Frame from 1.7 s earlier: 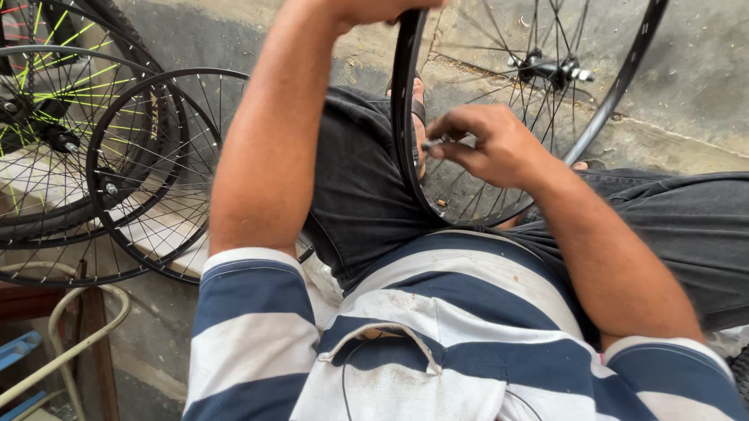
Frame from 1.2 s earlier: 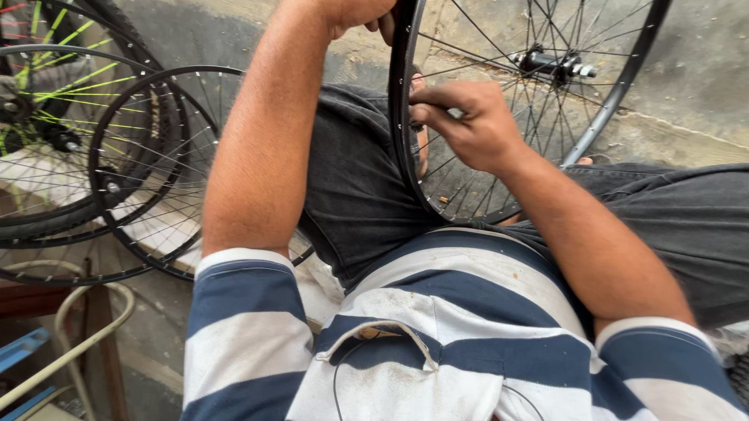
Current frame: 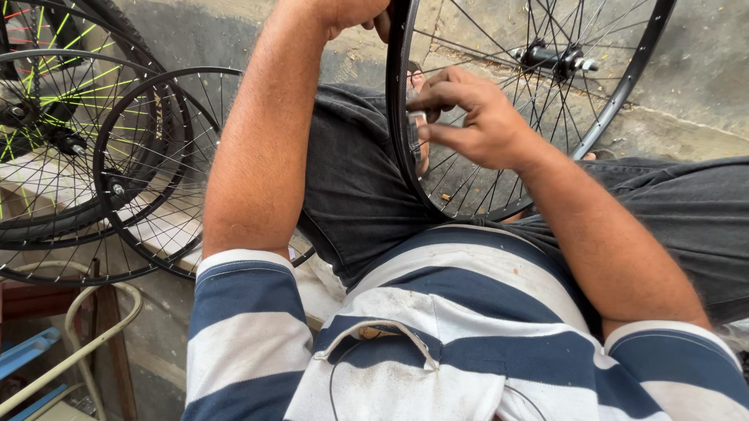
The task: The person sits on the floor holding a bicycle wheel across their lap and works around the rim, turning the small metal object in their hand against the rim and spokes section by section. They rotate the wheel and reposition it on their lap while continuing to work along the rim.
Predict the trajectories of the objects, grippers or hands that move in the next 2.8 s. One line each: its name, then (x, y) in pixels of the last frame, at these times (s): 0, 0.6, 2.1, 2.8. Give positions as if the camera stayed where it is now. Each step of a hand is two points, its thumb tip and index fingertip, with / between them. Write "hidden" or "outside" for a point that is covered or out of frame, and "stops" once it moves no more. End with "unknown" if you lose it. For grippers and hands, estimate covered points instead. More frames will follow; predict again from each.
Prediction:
right hand: (415, 139)/(409, 110) (414, 136)/(417, 124) (413, 136)/(412, 98) (416, 138)/(415, 102)

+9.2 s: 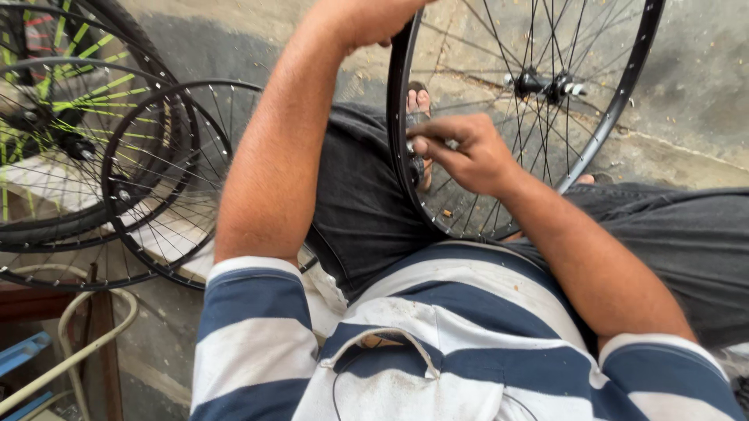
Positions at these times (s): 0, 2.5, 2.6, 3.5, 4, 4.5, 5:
round metal spoke wrench: (415, 145) (427, 151) (428, 150) (450, 122) (425, 124) (427, 131) (428, 140)
right hand: (423, 149)/(419, 139) (430, 172)/(418, 138) (430, 173)/(419, 141) (451, 153)/(457, 134) (435, 137)/(431, 123) (424, 157)/(431, 133) (424, 150)/(431, 119)

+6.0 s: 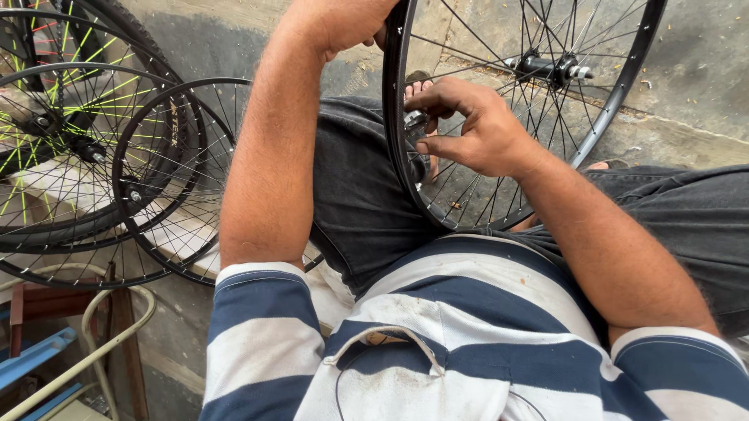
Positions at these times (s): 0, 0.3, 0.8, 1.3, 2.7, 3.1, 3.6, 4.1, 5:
black spoked bicycle wheel: (542, 69) (543, 70) (543, 68) (538, 69) (554, 71) stops
round metal spoke wrench: (415, 123) (417, 118) (416, 117) (421, 155) (427, 132) (428, 136) stops
left hand: outside/(396, 21) outside/(399, 21) outside/(394, 22) outside/(412, 16) outside/(423, 17) outside/(424, 12) outside/(426, 10) (441, 1)/(426, 15) outside
right hand: (423, 148)/(413, 109) (417, 141)/(423, 113) (411, 142)/(422, 105) (419, 172)/(420, 149) (425, 156)/(427, 123) (425, 157)/(428, 126) (428, 155)/(427, 129) (429, 167)/(420, 129) (429, 162)/(424, 130)

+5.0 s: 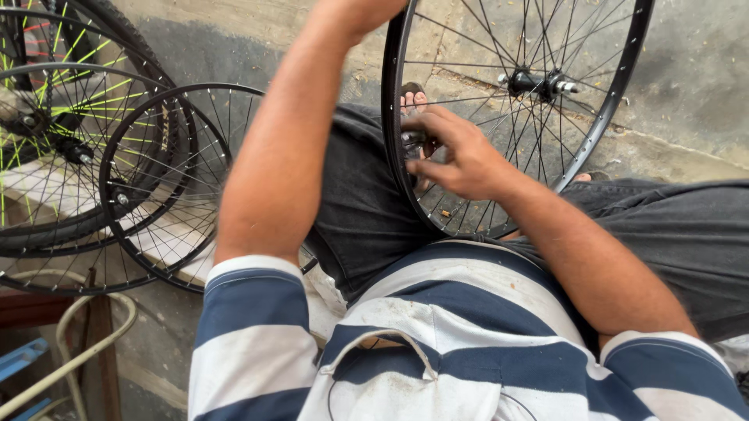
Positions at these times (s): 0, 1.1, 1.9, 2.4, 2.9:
left hand: outside/(412, 10) outside/(415, 23) outside/(417, 11) outside/(412, 25) outside/(405, 34)
right hand: (411, 163)/(406, 132) (424, 154)/(426, 123) (426, 152)/(428, 121) (418, 157)/(423, 132) (420, 155)/(429, 125)

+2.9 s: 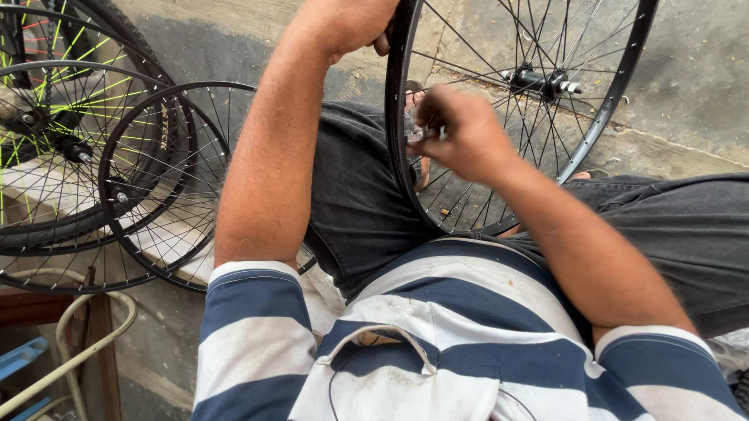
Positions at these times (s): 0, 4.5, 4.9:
right hand: (411, 151)/(420, 121) (414, 167)/(404, 124) (414, 146)/(410, 130)

